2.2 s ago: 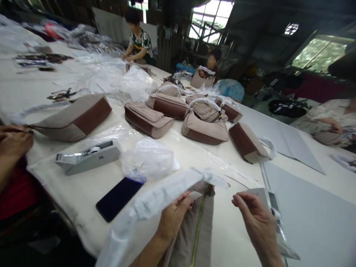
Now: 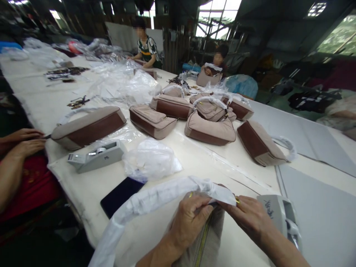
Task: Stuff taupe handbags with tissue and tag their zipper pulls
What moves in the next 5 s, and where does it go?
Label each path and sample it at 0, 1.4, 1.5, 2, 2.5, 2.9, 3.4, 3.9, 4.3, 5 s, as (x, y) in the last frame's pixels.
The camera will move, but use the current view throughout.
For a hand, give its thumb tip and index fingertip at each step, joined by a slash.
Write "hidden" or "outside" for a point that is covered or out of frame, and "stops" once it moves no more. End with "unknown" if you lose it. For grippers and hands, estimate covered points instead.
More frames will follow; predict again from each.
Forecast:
taupe handbag with wrapped strap: (203, 239) (207, 251) (208, 251) (208, 242) (201, 248) outside outside outside outside (211, 263)
small white tissue piece: (209, 202) (215, 214) (215, 214) (212, 207) (212, 204) (226, 240) (218, 218) (218, 217) (214, 213) (213, 209)
left hand: (211, 210)/(217, 206) (217, 208)/(219, 209) (216, 206)/(218, 206) (212, 197)/(212, 201) (214, 191)/(214, 197) (232, 226)/(230, 232) (226, 216)/(224, 217) (230, 222)/(223, 217) (221, 215)/(221, 214) (218, 212)/(217, 210)
right hand: (231, 209)/(219, 203) (225, 206)/(221, 210) (225, 204)/(221, 208) (220, 197)/(218, 202) (220, 183)/(216, 183) (238, 225)/(230, 199) (234, 219)/(231, 216) (230, 214)/(225, 213) (225, 215)/(220, 211) (227, 216)/(223, 215)

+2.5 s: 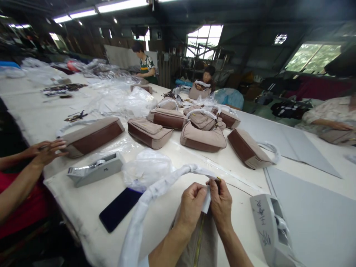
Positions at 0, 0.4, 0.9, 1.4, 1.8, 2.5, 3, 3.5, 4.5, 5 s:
taupe handbag with wrapped strap: (199, 239) outside (209, 259) (207, 257) (204, 257) (208, 249) (210, 240) (210, 252) (211, 245) (208, 247)
small white tissue piece: (206, 200) (219, 227) (212, 211) (212, 210) (208, 208) (208, 205) (205, 206) (209, 209) (212, 213) (206, 214)
left hand: (207, 189)/(208, 194) (223, 215)/(222, 221) (217, 208)/(217, 210) (221, 212)/(216, 210) (214, 208)/(215, 208) (212, 206)/(211, 206) (212, 207)/(212, 206) (214, 209)/(214, 209) (208, 218)/(215, 222) (213, 214)/(213, 221)
right hand: (212, 181)/(210, 183) (227, 213)/(221, 195) (223, 208)/(222, 208) (221, 205)/(217, 207) (217, 207)/(214, 206) (218, 207)/(215, 208) (216, 207)/(217, 207) (219, 212)/(220, 209) (218, 213)/(218, 212) (222, 217)/(215, 217)

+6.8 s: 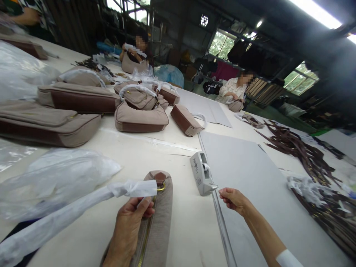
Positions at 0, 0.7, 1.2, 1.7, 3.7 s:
taupe handbag with wrapped strap: (150, 230) (147, 235) (134, 265) outside outside
strip of clear tape: (217, 191) (212, 203) hidden hidden hidden
left hand: (152, 196)/(149, 201) (152, 197)/(150, 202) (147, 203)/(149, 204) (140, 206)/(146, 202) unknown
right hand: (217, 191)/(220, 193) (208, 206)/(211, 211) (146, 204)/(154, 210) (143, 202)/(153, 207) (138, 211)/(146, 214)

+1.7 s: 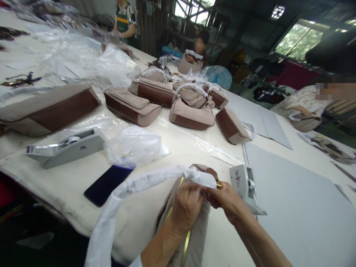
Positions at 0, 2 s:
taupe handbag with wrapped strap: (189, 234) (180, 240)
right hand: (202, 187)/(208, 196) (195, 193)/(197, 199)

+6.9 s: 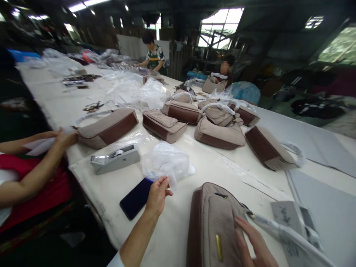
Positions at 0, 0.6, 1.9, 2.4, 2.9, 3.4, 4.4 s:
taupe handbag with wrapped strap: (218, 230) (222, 234) (228, 232) (226, 232) (222, 232) (219, 231) (218, 229)
small white tissue piece: (172, 180) (212, 196) (222, 191) (221, 186) (218, 185) (215, 185) (210, 185)
left hand: (170, 177)/(171, 178) (214, 192)/(211, 197) (222, 188)/(221, 190) (227, 188)/(221, 187) (222, 184)/(217, 187) (220, 185)/(214, 187) (214, 186)/(211, 188)
right hand: (240, 229)/(237, 217) (227, 195)/(226, 196) (226, 195)/(220, 188) (227, 192)/(226, 197) (222, 191)/(225, 197) (219, 192)/(216, 190) (215, 188)/(212, 191)

